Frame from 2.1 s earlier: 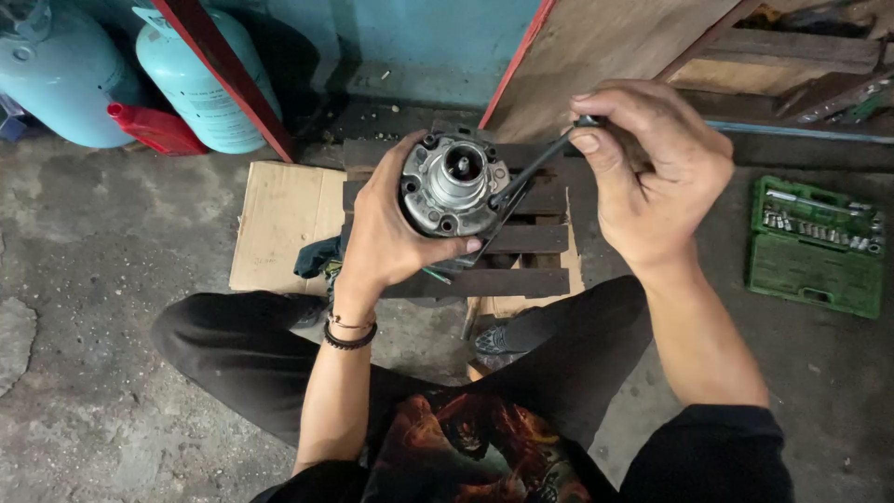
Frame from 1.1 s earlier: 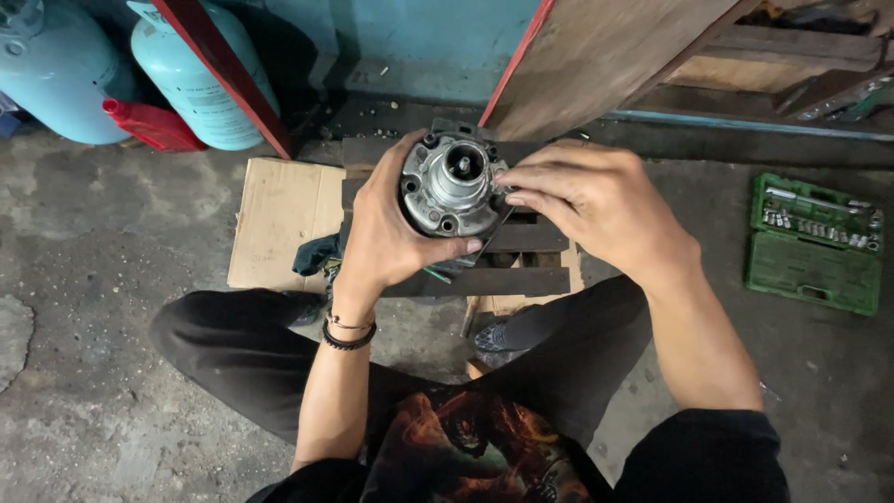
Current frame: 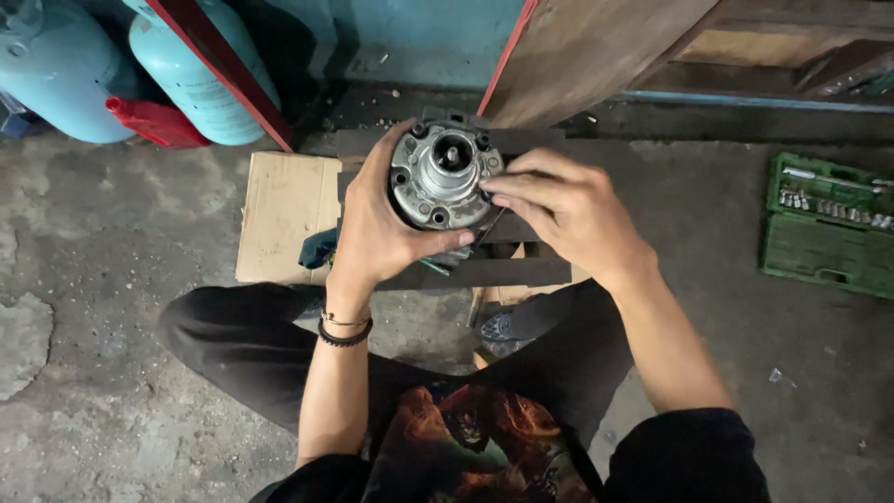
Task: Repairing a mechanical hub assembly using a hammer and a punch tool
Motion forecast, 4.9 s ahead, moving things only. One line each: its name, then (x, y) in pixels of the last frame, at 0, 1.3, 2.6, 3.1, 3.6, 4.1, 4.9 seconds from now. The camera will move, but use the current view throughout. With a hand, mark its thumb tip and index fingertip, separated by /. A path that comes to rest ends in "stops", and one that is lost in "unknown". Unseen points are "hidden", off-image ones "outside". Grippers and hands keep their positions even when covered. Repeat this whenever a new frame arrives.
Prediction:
long black bolt: hidden hidden hidden hidden hidden (542, 159) (465, 204)
right hand: (504, 198)/(486, 183) (503, 205)/(486, 185) (517, 195)/(511, 184) (523, 199)/(509, 184) (585, 188)/(573, 177) (508, 186)/(515, 159) (462, 231)/(453, 211)

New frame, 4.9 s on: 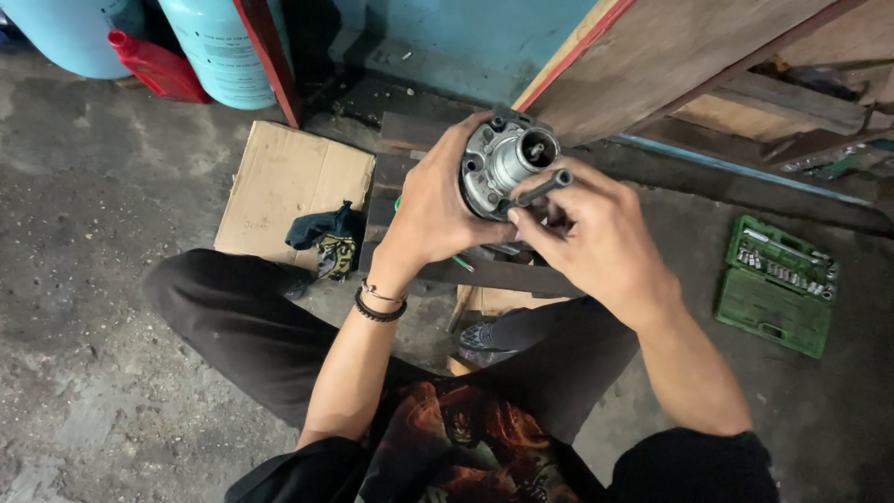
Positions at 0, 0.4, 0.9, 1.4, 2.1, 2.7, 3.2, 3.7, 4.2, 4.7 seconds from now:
metal hub assembly: (506, 170) (505, 172) (510, 170) (515, 174) (519, 171) (523, 176) (519, 175) (514, 180) (512, 185) (503, 192)
long black bolt: (535, 193) (514, 204) stops
long black bolt: hidden hidden hidden hidden hidden (753, 150) (555, 105) (526, 123) (477, 150) (478, 164)
left hand: (516, 234)/(491, 115) (525, 237)/(489, 116) (521, 235)/(493, 117) (526, 239)/(493, 116) (525, 236)/(496, 116) (533, 241)/(499, 120) (529, 243)/(500, 121) (537, 248)/(507, 123) (532, 246)/(498, 127) (534, 242)/(497, 129)
right hand: (520, 219)/(518, 198) (531, 213)/(516, 180) (523, 219)/(511, 195) (584, 215)/(582, 198) (556, 226)/(536, 213) (775, 170)/(796, 138) (545, 122)/(543, 107) (509, 143)/(508, 132) (517, 170)/(494, 130) (500, 173)/(494, 161)

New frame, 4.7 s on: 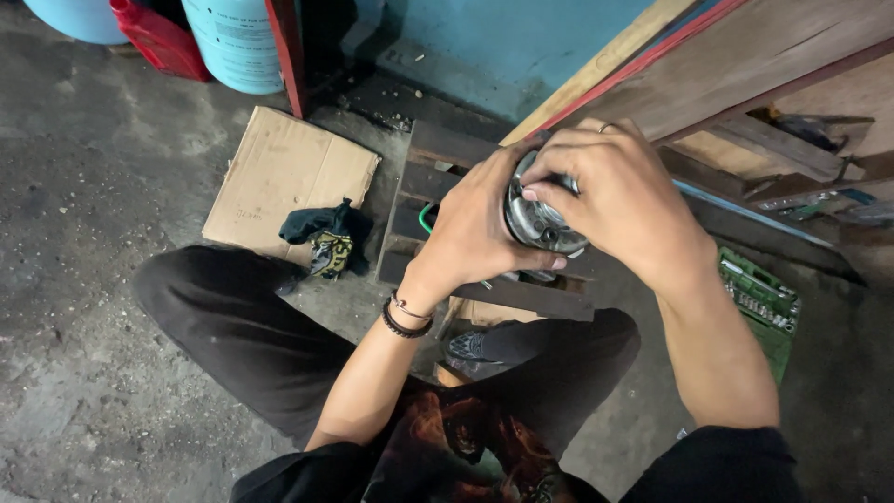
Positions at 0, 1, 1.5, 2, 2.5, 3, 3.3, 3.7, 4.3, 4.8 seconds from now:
metal hub assembly: (538, 212) (456, 31) (456, 31) (523, 141) (557, 177) (577, 175) (602, 158) (596, 139) (569, 124) (564, 130)
long black bolt: (522, 184) (603, 106) stops
wooden-handled claw hammer: hidden hidden hidden hidden hidden hidden (613, 324) (701, 298) (626, 222) (614, 225)
left hand: (557, 263)/(534, 150) (430, 198)/(445, 224) (501, 269)/(479, 249) (540, 192)/(472, 81) (570, 224)/(528, 135) (595, 236)/(540, 120) (613, 227)/(582, 87) (594, 201)/(602, 80) (572, 179)/(582, 70) (564, 183)/(577, 74)
right hand: (538, 194)/(533, 181) (694, 134)/(670, 144) (513, 191)/(512, 199) (535, 253)/(533, 252) (573, 257)/(565, 258) (601, 292)/(585, 288) (614, 319)/(596, 311) (723, 296)/(702, 289) (634, 217)/(612, 213) (618, 219)/(597, 218)

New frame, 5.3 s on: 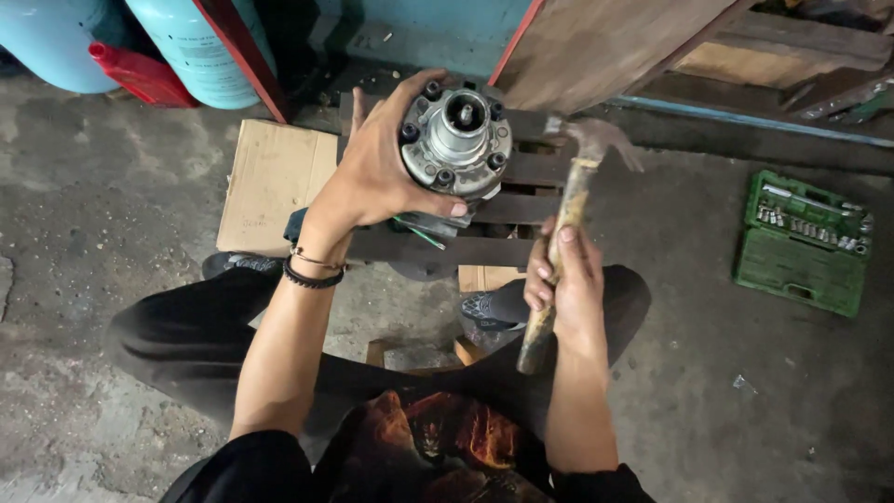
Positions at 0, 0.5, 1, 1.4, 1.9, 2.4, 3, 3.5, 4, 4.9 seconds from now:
metal hub assembly: (455, 144) (453, 149) (452, 147) (451, 145) (460, 147) (472, 148) (479, 145) (476, 139) (477, 141) (484, 145)
wooden-handled claw hammer: (564, 238) (552, 248) (550, 246) (565, 238) (574, 241) (574, 245) (601, 242) (535, 220) (537, 219) (527, 140)
left hand: (461, 212)/(441, 78) (457, 220)/(445, 89) (458, 216)/(446, 87) (458, 215)/(445, 87) (463, 217)/(434, 77) (446, 187)/(435, 94) (477, 220)/(437, 91) (470, 212)/(433, 88) (469, 215)/(432, 88) (471, 202)/(404, 72)
right hand: (566, 231)/(545, 231) (551, 240)/(531, 242) (544, 240)/(526, 241) (565, 231)/(546, 231) (575, 236)/(558, 233) (577, 238)/(557, 234) (598, 246)/(581, 237) (519, 247)/(535, 242) (525, 242)/(539, 250) (524, 161)/(534, 164)

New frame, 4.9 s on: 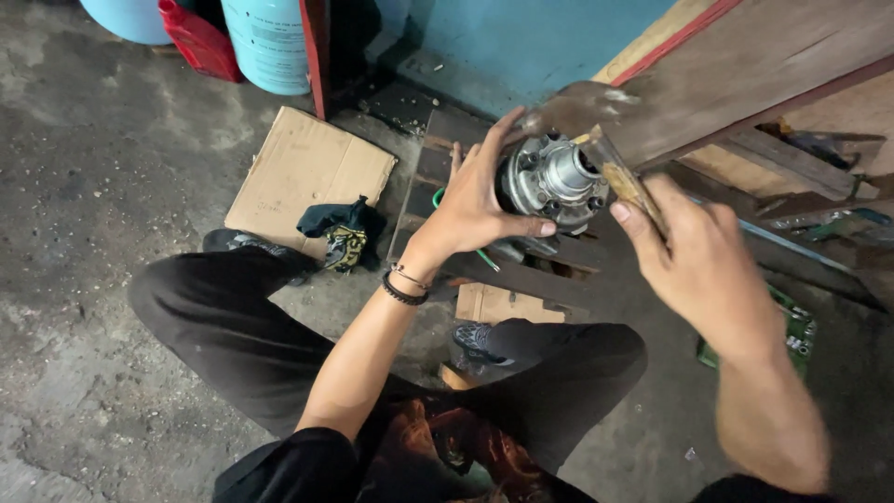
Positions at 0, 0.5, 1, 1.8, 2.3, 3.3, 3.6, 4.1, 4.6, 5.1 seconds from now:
metal hub assembly: (552, 186) (554, 186) (555, 185) (561, 179) (566, 180) (591, 179) (592, 179) (596, 179) (596, 178) (605, 178)
wooden-handled claw hammer: (631, 193) (656, 154) (644, 159) (682, 162) (675, 169) (659, 262) (665, 263) (681, 237) (687, 236) (670, 242)
left hand: (551, 233)/(521, 110) (549, 234)/(524, 112) (548, 234)/(524, 114) (551, 238)/(527, 118) (547, 237)/(528, 119) (544, 235)/(537, 120) (544, 233)/(536, 121) (542, 233)/(532, 120) (543, 233)/(531, 120) (560, 231)/(557, 110)
right hand: (626, 209)/(631, 213) (661, 168)/(673, 159) (655, 178)/(676, 179) (677, 180)/(686, 194) (664, 190)/(667, 188) (653, 282)/(654, 276) (660, 275)/(663, 278) (672, 247)/(671, 246) (675, 251)/(673, 248) (657, 255)/(656, 261)

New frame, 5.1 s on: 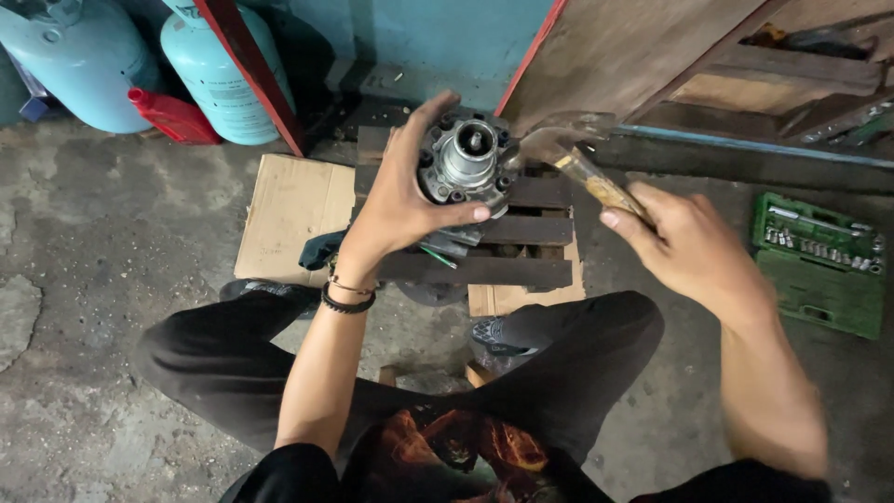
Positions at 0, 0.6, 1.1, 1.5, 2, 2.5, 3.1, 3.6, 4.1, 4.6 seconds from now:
wooden-handled claw hammer: (617, 200) (577, 250) (545, 250) (545, 245) (555, 251) stops
thin green-handled tool: (430, 251) (430, 251) (430, 251) (430, 251) (402, 228) (399, 260) (523, 212) (559, 161) (560, 173) (563, 181)
left hand: (490, 218)/(448, 97) (473, 225)/(441, 91) (473, 228)/(431, 95) (387, 179)/(375, 128) (385, 230)/(385, 209) (370, 252)/(375, 246) (441, 248)/(441, 213) (540, 162)/(559, 132) (551, 173)/(562, 159) (551, 185)/(564, 169)
right hand: (610, 217)/(615, 222) (557, 226)/(549, 238) (529, 224)/(546, 238) (533, 219)/(561, 227) (462, 290)/(469, 280) (424, 297)/(425, 271) (542, 234)/(535, 218) (576, 183)/(568, 164) (573, 194)/(567, 174) (578, 205)/(574, 177)

